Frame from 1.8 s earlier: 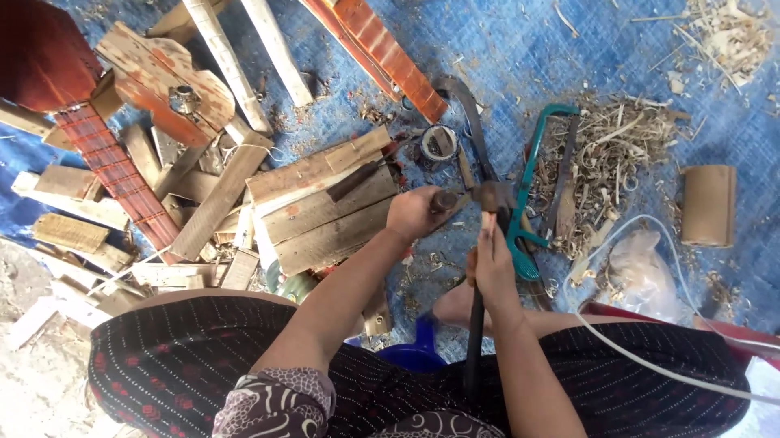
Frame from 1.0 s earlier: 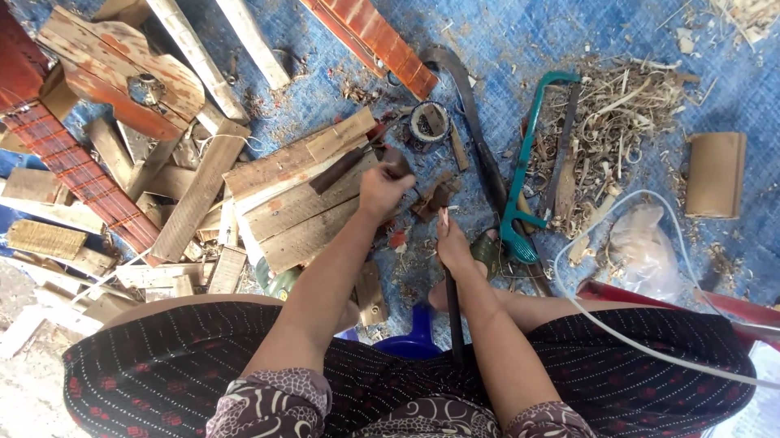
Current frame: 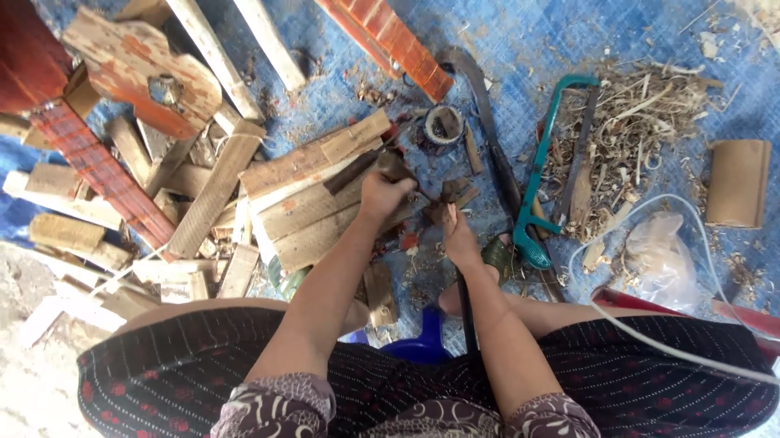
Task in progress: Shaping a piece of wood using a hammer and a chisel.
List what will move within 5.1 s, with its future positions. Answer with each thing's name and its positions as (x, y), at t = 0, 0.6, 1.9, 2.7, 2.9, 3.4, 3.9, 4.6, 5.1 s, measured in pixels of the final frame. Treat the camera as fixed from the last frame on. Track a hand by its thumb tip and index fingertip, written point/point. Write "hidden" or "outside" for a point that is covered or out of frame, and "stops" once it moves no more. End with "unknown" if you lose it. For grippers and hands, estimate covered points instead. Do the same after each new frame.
claw hammer with black grip: (461, 262) (462, 256) (475, 256) (505, 249) (480, 272) (521, 281) (472, 273) stops
wooden-handled chisel: (396, 173) (429, 190) (427, 192) (438, 194) (437, 200) (449, 195) (437, 193) (442, 199) (450, 203)
left hand: (415, 186)/(406, 182) (447, 200)/(430, 186) (446, 199)/(431, 191) (450, 208)/(439, 190) (449, 213)/(441, 197) (458, 211)/(449, 201) (452, 202)/(440, 196) (457, 210)/(447, 197) (460, 212)/(445, 204)
right hand: (449, 233)/(457, 212) (453, 221)/(461, 206) (477, 207)/(479, 213) (495, 243)/(470, 259) (474, 252)/(465, 256) (518, 249)/(496, 262) (470, 226)/(472, 230) stops

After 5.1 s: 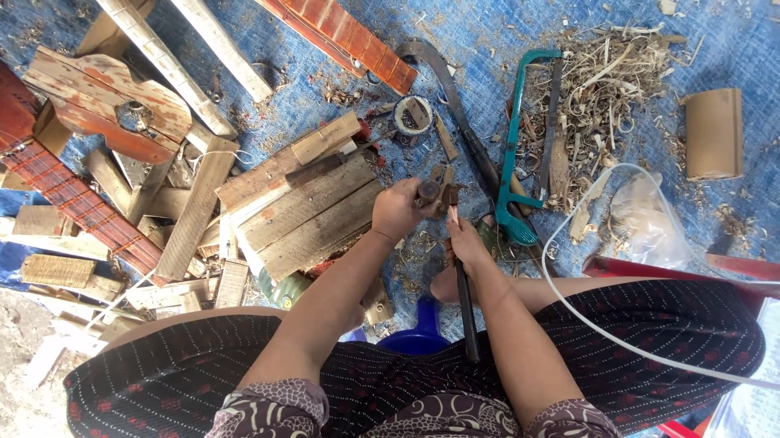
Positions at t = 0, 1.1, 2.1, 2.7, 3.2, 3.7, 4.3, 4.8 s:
claw hammer with black grip: (459, 262) (458, 262) (458, 260) (459, 262) (459, 262) (472, 251) (484, 266) (457, 308)
left hand: (438, 202)/(422, 196) (436, 196)/(414, 197) (435, 194)/(414, 198) (434, 190)/(413, 195) (440, 200)/(419, 191) (439, 198)/(434, 180) (444, 201)/(440, 181) (429, 197)/(421, 176)
right hand: (447, 219)/(456, 221) (448, 219)/(455, 222) (449, 220)/(455, 221) (448, 220)/(455, 221) (447, 219)/(453, 221) (464, 205)/(468, 193) (475, 231)/(474, 204) (439, 263)/(444, 245)

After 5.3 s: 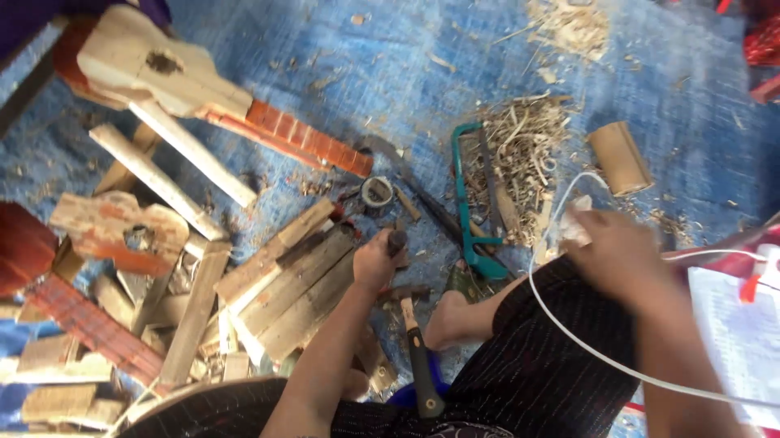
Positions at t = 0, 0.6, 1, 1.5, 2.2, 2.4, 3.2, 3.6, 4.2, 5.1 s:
claw hammer with black grip: (416, 343) (416, 343) (416, 343) (416, 343) (416, 343) (416, 343) (464, 310) (458, 293) (429, 298) (430, 303)
wooden-handled chisel: (395, 243) (389, 241) (395, 242) (394, 243) (400, 243) (388, 239) (389, 236) (390, 242) (391, 243) (375, 242)
left hand: (404, 249)/(394, 236) (401, 247)/(393, 233) (407, 248)/(394, 236) (402, 251)/(390, 240) (405, 253)/(395, 237) (396, 251)/(389, 234) (395, 250)/(389, 241) (393, 252)/(389, 246) (400, 253)/(390, 249) (389, 250)/(382, 249)
right hand: (573, 249)/(568, 229) (632, 316)/(638, 319) (664, 309)/(658, 299) (594, 267)/(586, 264) (422, 296)/(428, 293) (438, 334)/(444, 329) (446, 298)/(439, 286) (444, 297)/(420, 263) (423, 283)/(402, 253) (414, 276)/(410, 271)

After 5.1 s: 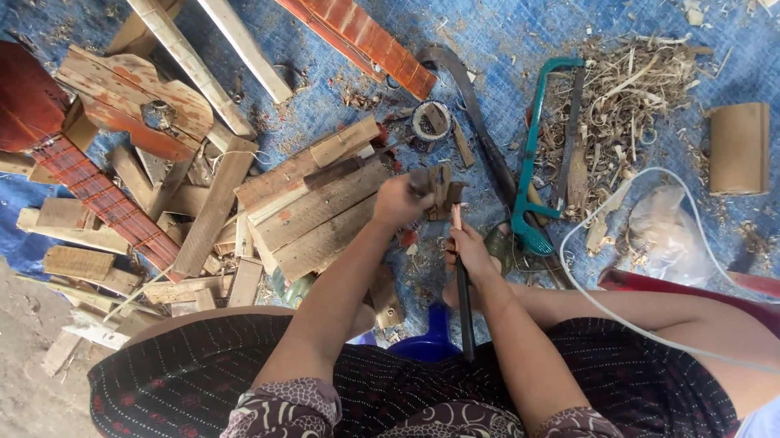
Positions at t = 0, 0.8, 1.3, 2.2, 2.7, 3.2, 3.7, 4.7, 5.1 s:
claw hammer with black grip: (461, 262) (470, 262) (474, 261) (471, 262) (471, 262) (471, 261) (471, 264) (503, 280) (470, 267)
wooden-handled chisel: (419, 184) (426, 187) (435, 197) (443, 197) (441, 197) (441, 200) (439, 205) (441, 201) (437, 198)
left hand: (433, 198)/(424, 194) (431, 203)/(436, 184) (441, 206)/(450, 184) (447, 210)/(453, 191) (447, 210)/(453, 190) (446, 210)/(454, 194) (443, 217)/(454, 201) (446, 215)/(451, 196) (444, 204)/(449, 192)
right hand: (451, 229)/(447, 222) (457, 226)/(455, 223) (468, 221)/(467, 235) (459, 226)/(462, 227) (460, 226)/(461, 226) (460, 226)/(462, 228) (463, 225)/(467, 226) (494, 243)/(494, 228) (462, 228)/(465, 227)

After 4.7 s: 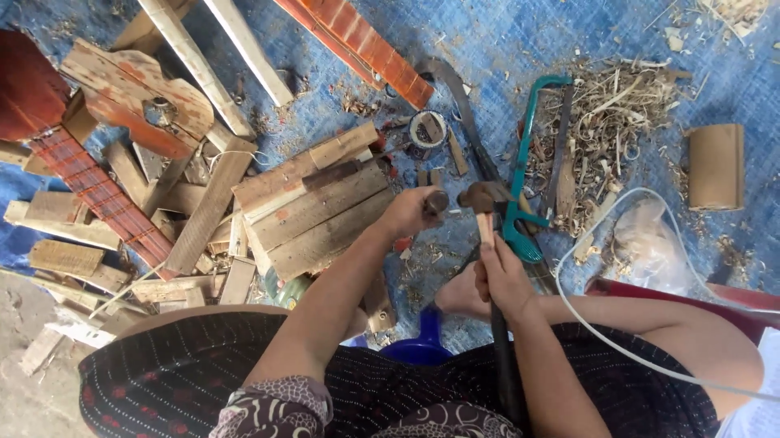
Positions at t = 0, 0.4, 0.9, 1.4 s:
claw hammer with black grip: (495, 280) (461, 270) stops
wooden-handled chisel: (435, 204) (431, 200) (406, 184) (399, 174)
left hand: (440, 218)/(445, 200) (438, 206)/(443, 196) (422, 196)/(425, 182) (421, 186)/(408, 173)
right hand: (486, 245)/(486, 231) (455, 232)/(458, 232) (452, 230)/(450, 231) (447, 231)/(445, 233)

